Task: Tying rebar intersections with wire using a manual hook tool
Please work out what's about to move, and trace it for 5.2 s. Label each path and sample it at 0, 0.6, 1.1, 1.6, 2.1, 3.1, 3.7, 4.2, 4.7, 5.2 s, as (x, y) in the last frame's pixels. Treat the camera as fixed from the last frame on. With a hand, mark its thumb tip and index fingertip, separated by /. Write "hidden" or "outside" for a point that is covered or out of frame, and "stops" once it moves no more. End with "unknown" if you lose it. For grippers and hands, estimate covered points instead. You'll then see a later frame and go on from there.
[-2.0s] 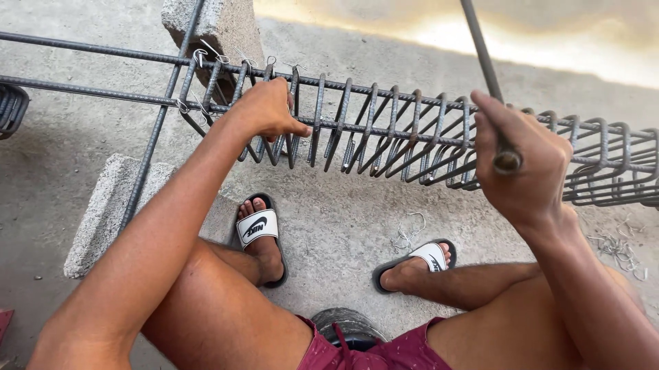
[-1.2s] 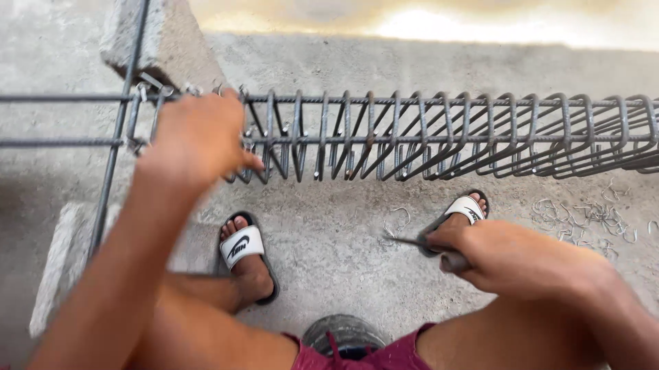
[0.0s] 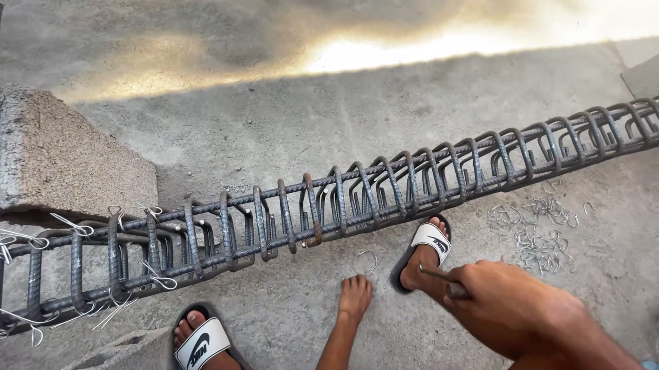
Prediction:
metal rebar tying hook: (445, 276) (453, 289) (453, 291) (454, 291) (452, 315) (402, 240) (410, 223) (394, 224) (389, 199) (387, 228)
short piece of tie wire: hidden hidden (394, 289) (417, 290) outside (413, 338) (431, 354) (407, 313) (380, 269) (382, 270)
left hand: (365, 286)/(362, 280) (374, 281)/(369, 281) (395, 281)/(398, 292) (419, 292)/(424, 316) outside outside outside (393, 324)/(360, 331) (385, 312)/(358, 308) (383, 290)/(369, 306)
right hand: (438, 289)/(482, 329) (435, 306)/(448, 328) (468, 293)/(507, 312) (478, 324)/(483, 313) (510, 364)/(460, 311) (413, 291)/(384, 294) (436, 266)/(436, 284) (398, 241)/(403, 281) (396, 253)/(408, 284) (398, 277)/(381, 288)

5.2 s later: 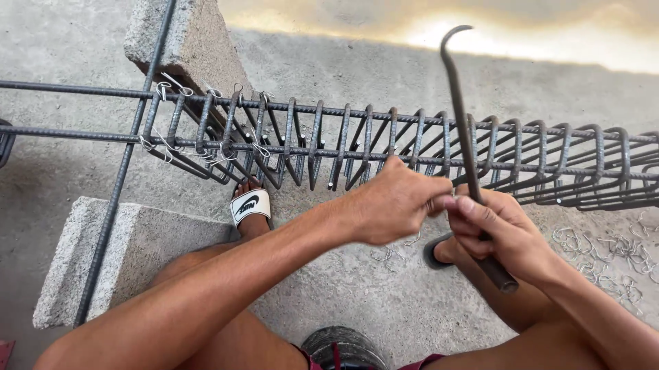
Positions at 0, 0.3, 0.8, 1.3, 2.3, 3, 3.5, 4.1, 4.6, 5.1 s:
metal rebar tying hook: (468, 159) (493, 130) (452, 138) (452, 141) (414, 183) (428, 252) (423, 198) (428, 185) (435, 178) (428, 211)
short piece of tie wire: (453, 193) (448, 184) (445, 176) (442, 168) (421, 199) (427, 263) (423, 221) (423, 216) (427, 216) (429, 239)
left hand: (451, 206)/(432, 219) (465, 174)/(445, 195) (461, 176)/(455, 188) (443, 173)/(430, 189) (399, 211)/(410, 202) (390, 278)/(386, 296) (407, 236)/(412, 251) (418, 239)/(415, 253) (428, 224)/(403, 251) (425, 244)/(390, 266)
right hand: (465, 205)/(445, 213) (459, 197)/(479, 213) (456, 193)/(463, 192) (454, 183)/(443, 182) (441, 215)/(442, 219) (456, 280)/(455, 289) (438, 232)/(436, 247) (440, 227)/(427, 238) (447, 207)/(459, 235) (443, 238)/(462, 263)

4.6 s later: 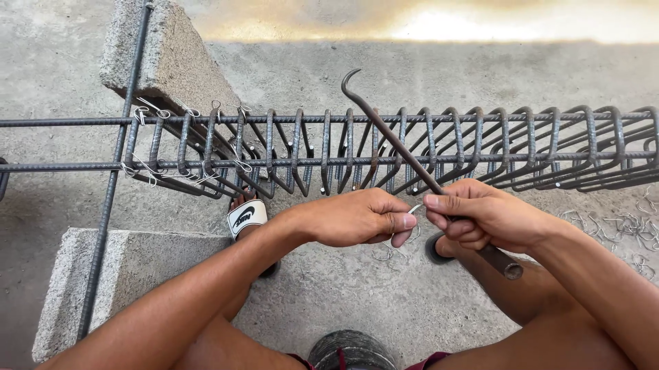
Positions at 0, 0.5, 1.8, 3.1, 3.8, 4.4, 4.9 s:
metal rebar tying hook: (420, 170) (416, 204) (411, 220) (427, 183) (435, 178) (438, 182) (444, 162)
short piece of tie wire: (414, 210) (418, 233) (417, 231) (422, 193) (429, 196) (427, 201) (425, 187)
left hand: (415, 218)/(392, 247) (414, 239)/(381, 263) (389, 254)/(383, 263) (417, 216)/(401, 206) (421, 202)/(411, 194) (408, 201)/(396, 202) (397, 179)/(392, 184)
right hand: (435, 198)/(448, 226) (433, 230)/(454, 254) (418, 241)/(440, 265) (455, 202)/(450, 200) (444, 202)/(458, 221) (444, 207)/(468, 238) (440, 191)/(471, 229)

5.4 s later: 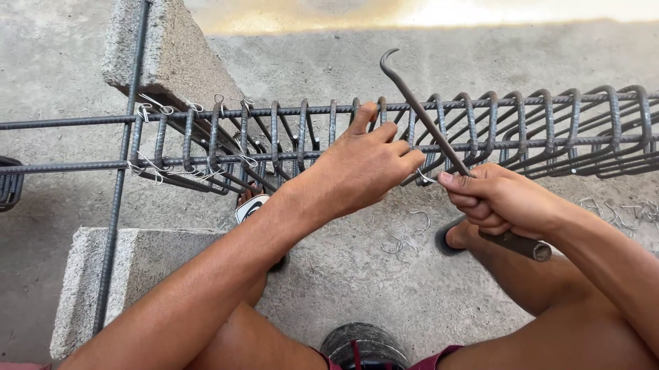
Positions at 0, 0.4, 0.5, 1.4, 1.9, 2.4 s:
metal rebar tying hook: (453, 156) (458, 142) (454, 142) (448, 166) (452, 158) (468, 141)
short piece of tie wire: (427, 178) (421, 176) (420, 180) (437, 203) (444, 207) (436, 179)
left hand: (390, 160)/(398, 166) (378, 177)/(392, 191) (384, 179)/(396, 199) (402, 210)/(403, 225) (401, 215)/(415, 231) (408, 191)/(397, 205)
right hand: (447, 174)/(485, 201) (449, 169)/(440, 189) (444, 177)/(445, 192) (449, 189)/(482, 220) (454, 181)/(473, 210) (465, 162)/(478, 196)

